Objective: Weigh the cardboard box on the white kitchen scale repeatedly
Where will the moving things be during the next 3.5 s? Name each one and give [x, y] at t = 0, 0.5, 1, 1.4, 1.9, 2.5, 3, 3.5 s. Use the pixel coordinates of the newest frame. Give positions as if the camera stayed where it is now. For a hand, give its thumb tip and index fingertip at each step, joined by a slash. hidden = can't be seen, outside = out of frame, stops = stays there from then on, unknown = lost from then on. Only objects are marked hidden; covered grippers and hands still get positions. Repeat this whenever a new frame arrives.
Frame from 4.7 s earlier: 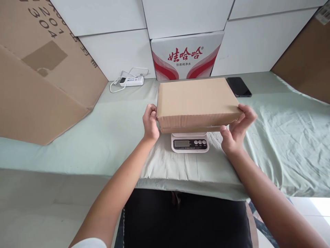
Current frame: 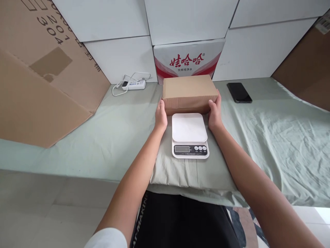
small brown cardboard box: [189, 94] [189, 94] [190, 94] [196, 87] [199, 109] [198, 113] stops
left hand: [161, 99]/[166, 98] [162, 100]/[168, 97] [164, 99]/[166, 96] [165, 98]/[170, 89] [160, 128]/[168, 111] [163, 131]/[167, 115] [161, 132]/[161, 115] [161, 131]/[166, 117]
right hand: [208, 102]/[213, 90] [206, 102]/[208, 91] [207, 101]/[208, 92] [218, 99]/[221, 83] [218, 133]/[227, 110] [217, 132]/[226, 115] [222, 132]/[235, 110] [230, 126]/[221, 123]

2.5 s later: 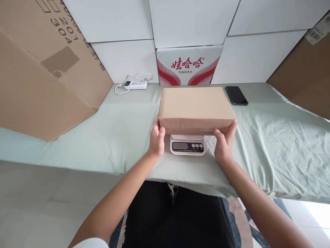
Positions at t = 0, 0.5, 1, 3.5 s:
small brown cardboard box: [196, 111] [196, 111] [196, 111] [195, 86]
left hand: [163, 126]/[167, 112] [161, 127]/[161, 112] [161, 126]/[166, 114] [159, 96]/[168, 92]
right hand: [214, 129]/[222, 114] [217, 129]/[231, 110] [225, 124]/[218, 121] unknown

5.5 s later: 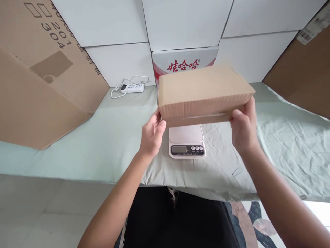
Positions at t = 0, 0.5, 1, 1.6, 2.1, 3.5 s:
small brown cardboard box: [203, 96] [188, 88] [188, 94] [189, 94] [189, 89] [194, 114]
left hand: [165, 118]/[166, 104] [162, 96]/[165, 96] [167, 99]/[166, 99] [168, 99]/[170, 98] [167, 97]/[168, 93] [160, 134]/[166, 130]

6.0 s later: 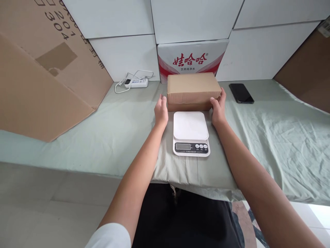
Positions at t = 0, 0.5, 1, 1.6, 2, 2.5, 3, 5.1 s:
small brown cardboard box: [193, 92] [195, 83] [201, 105] [201, 112] [201, 111] [202, 110] [198, 80] [202, 102]
left hand: [164, 94]/[164, 93] [165, 93]/[171, 91] [159, 127]/[170, 120] [162, 128]/[172, 125] [163, 128]/[170, 120] [162, 126]/[169, 113] [159, 87]/[170, 81] [159, 121]/[166, 109]
right hand: [209, 99]/[217, 87] [212, 99]/[217, 80] [215, 137]/[227, 111] [216, 137]/[227, 113] [218, 136]/[230, 111] [229, 126]/[221, 119] unknown

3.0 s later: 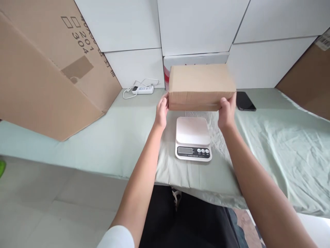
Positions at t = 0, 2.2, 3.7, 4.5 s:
small brown cardboard box: [201, 87] [204, 108] [203, 86] [197, 98]
left hand: [164, 93]/[174, 88] [163, 124]/[170, 113] [171, 95]/[176, 93] [172, 101]/[175, 101]

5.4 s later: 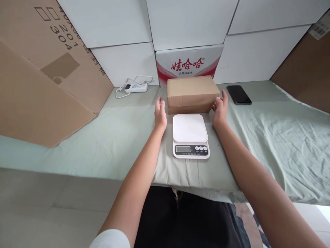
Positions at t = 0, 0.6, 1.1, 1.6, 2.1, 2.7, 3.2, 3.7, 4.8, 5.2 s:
small brown cardboard box: [192, 94] [192, 95] [192, 94] [202, 84] [198, 114] [199, 113] [199, 113] [203, 104] [191, 94] [191, 95]
left hand: [162, 98]/[160, 95] [167, 99]/[167, 96] [168, 99]/[170, 97] [169, 102]/[170, 90] [168, 134]/[170, 119] [164, 134]/[164, 117] [160, 132]/[158, 116] [160, 119]/[164, 106] [163, 98]/[167, 101] [163, 97]/[168, 101]

